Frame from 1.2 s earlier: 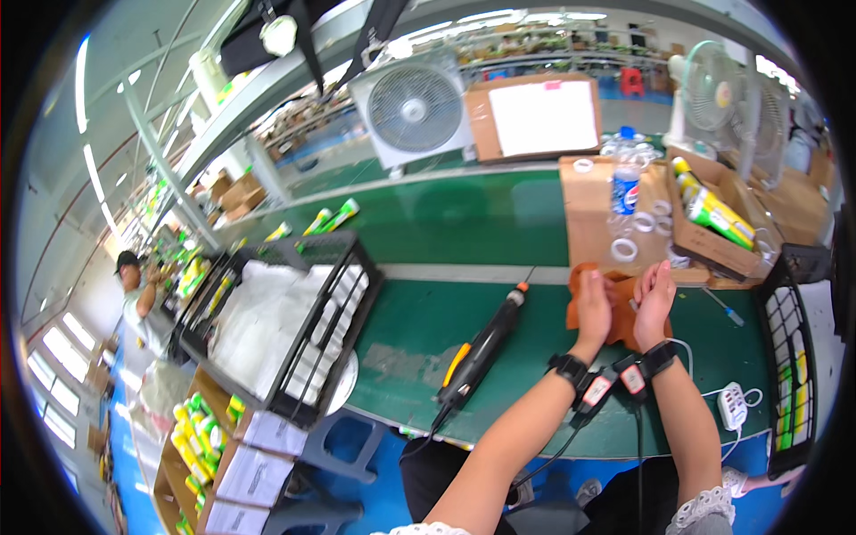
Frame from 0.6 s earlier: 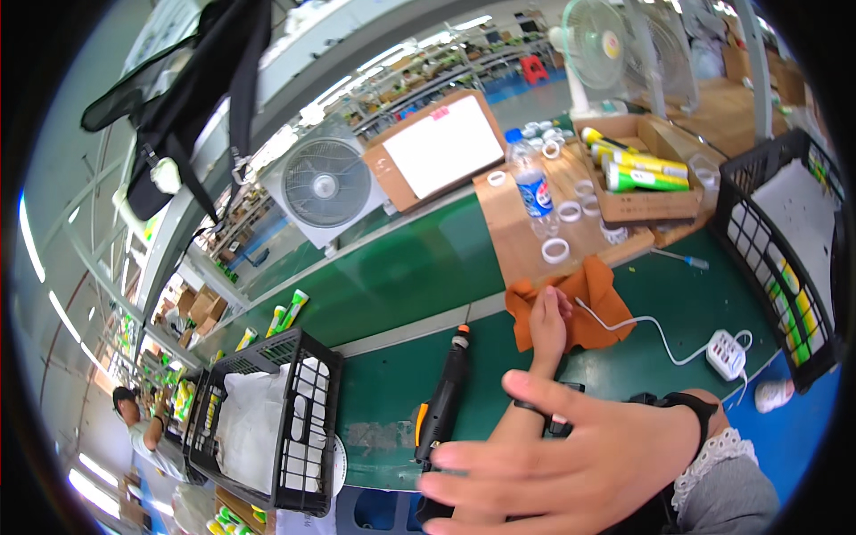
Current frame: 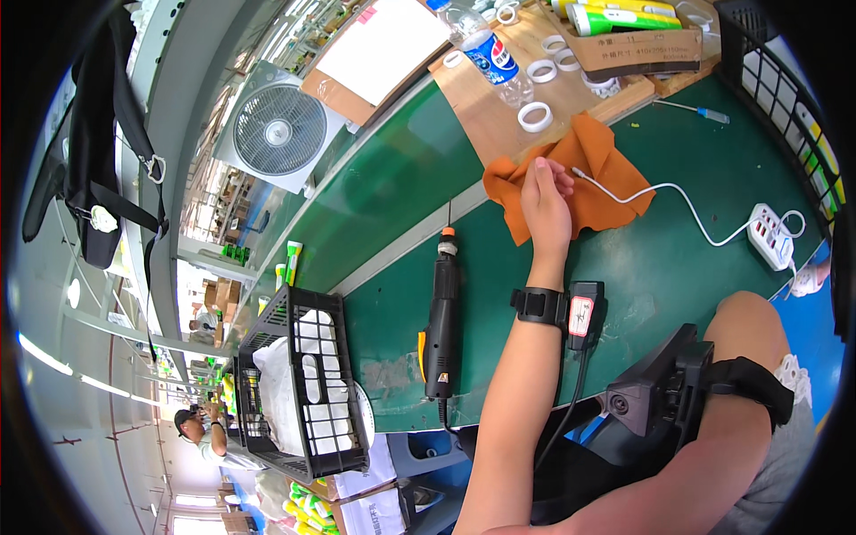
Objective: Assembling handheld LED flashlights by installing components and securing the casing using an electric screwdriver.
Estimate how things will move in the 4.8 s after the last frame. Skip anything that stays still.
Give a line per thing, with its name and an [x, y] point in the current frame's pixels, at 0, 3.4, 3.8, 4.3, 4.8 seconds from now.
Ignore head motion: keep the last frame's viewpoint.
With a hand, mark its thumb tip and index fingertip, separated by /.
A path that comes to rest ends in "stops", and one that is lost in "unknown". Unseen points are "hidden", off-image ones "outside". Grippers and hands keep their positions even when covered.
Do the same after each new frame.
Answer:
left hand: [537, 159]/[564, 173] [537, 157]/[556, 173] [531, 165]/[552, 177] [520, 160]/[550, 181] [520, 161]/[547, 187]
right hand: outside [552, 134]/[550, 148] [539, 162]/[539, 183] [534, 165]/[545, 186] [533, 171]/[539, 189]

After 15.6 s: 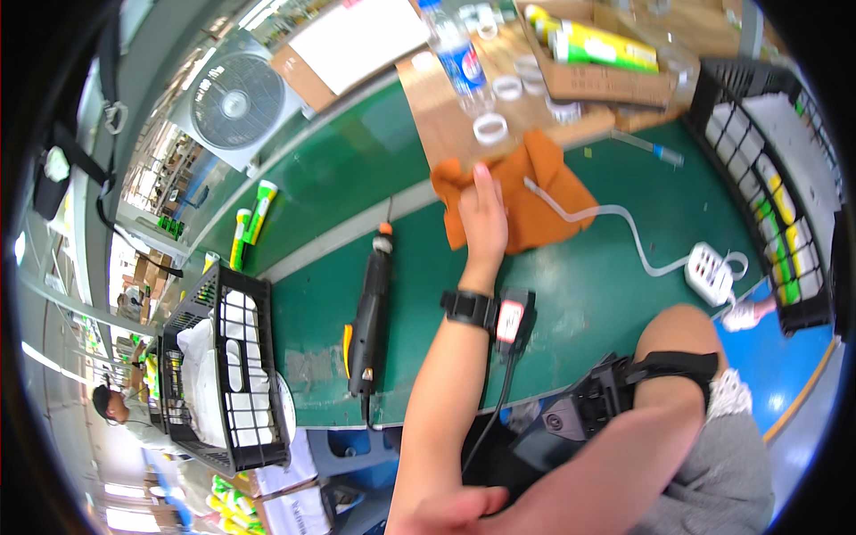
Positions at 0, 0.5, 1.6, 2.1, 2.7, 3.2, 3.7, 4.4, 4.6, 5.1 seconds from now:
left hand: [477, 166]/[493, 210] [472, 183]/[494, 198] [482, 180]/[482, 174] [482, 186]/[480, 174] [478, 182]/[479, 172] [481, 183]/[480, 175] [478, 185]/[479, 175] stops
right hand: [442, 497]/[462, 482] [489, 154]/[497, 175] [476, 189]/[465, 190] [476, 195]/[467, 195] [477, 192]/[465, 189] [477, 191]/[468, 196] [476, 194]/[470, 197] [477, 196]/[469, 195] [476, 197]/[467, 193] [475, 194]/[462, 189]

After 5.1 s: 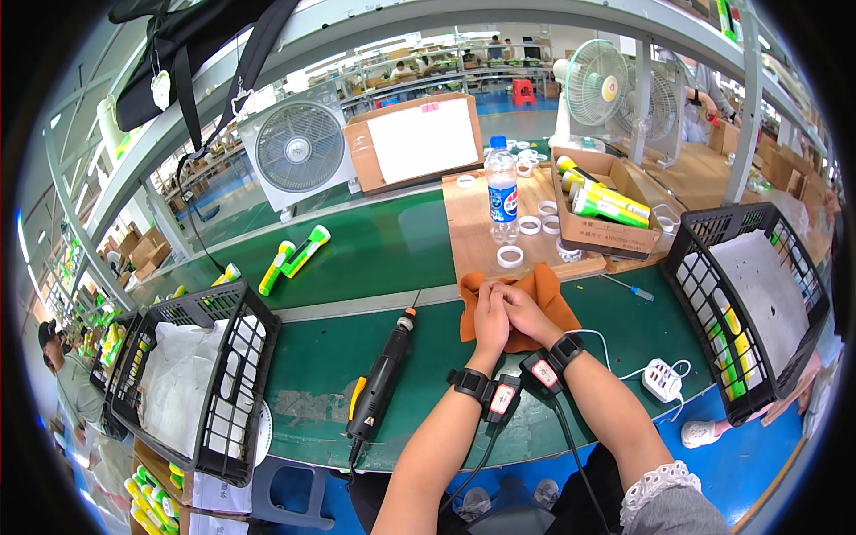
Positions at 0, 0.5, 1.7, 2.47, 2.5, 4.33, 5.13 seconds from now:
green and yellow flashlight: [305, 251] [305, 251] [305, 251] [320, 234] [317, 236] [494, 317] [554, 317]
left hand: [494, 288]/[500, 286] [495, 291]/[503, 288] [496, 290]/[502, 288] [327, 273]/[314, 254] [326, 277]/[309, 255] [478, 292]/[481, 300] [547, 334]/[523, 312]
right hand: [493, 298]/[483, 291] [494, 300]/[486, 299] [493, 302]/[486, 302] [500, 309]/[504, 317] [500, 310]/[505, 318] [491, 351]/[498, 337] [544, 299]/[550, 289]

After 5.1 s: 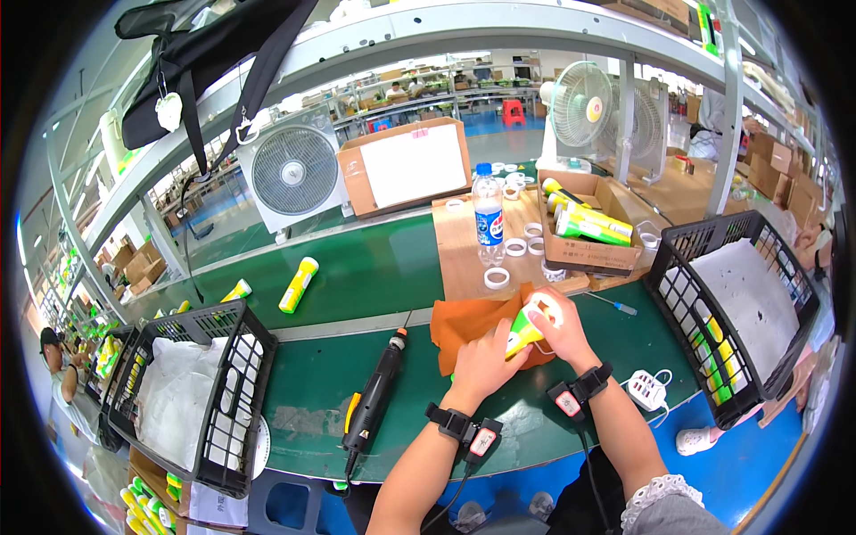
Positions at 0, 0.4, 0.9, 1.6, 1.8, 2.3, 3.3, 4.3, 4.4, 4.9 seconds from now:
green and yellow flashlight: [524, 330] [527, 346] [486, 338] [454, 362] [450, 368] [463, 334] [455, 333] [493, 320] [496, 322] [500, 324]
orange cloth: [479, 330] [479, 330] [479, 330] [479, 330] [479, 330] [479, 330] [479, 330] [479, 330] [479, 330] [513, 346]
white charging cable: [581, 347] [581, 347] [581, 347] [581, 347] [581, 347] [581, 347] [581, 347] [585, 355] [587, 353] [602, 374]
left hand: [532, 350]/[509, 329] [538, 366]/[523, 340] [520, 344]/[507, 321] [518, 345]/[511, 329] [520, 349]/[516, 329] [495, 309]/[501, 309] [439, 309]/[452, 307] [506, 331]/[476, 298] [514, 336]/[479, 298] [520, 340]/[487, 296]
right hand: [528, 316]/[534, 307] [530, 338]/[537, 323] [482, 320]/[496, 298] [477, 335]/[481, 312] [482, 336]/[486, 315] [508, 290]/[510, 272] [502, 390]/[480, 325] [528, 312]/[519, 300] stops

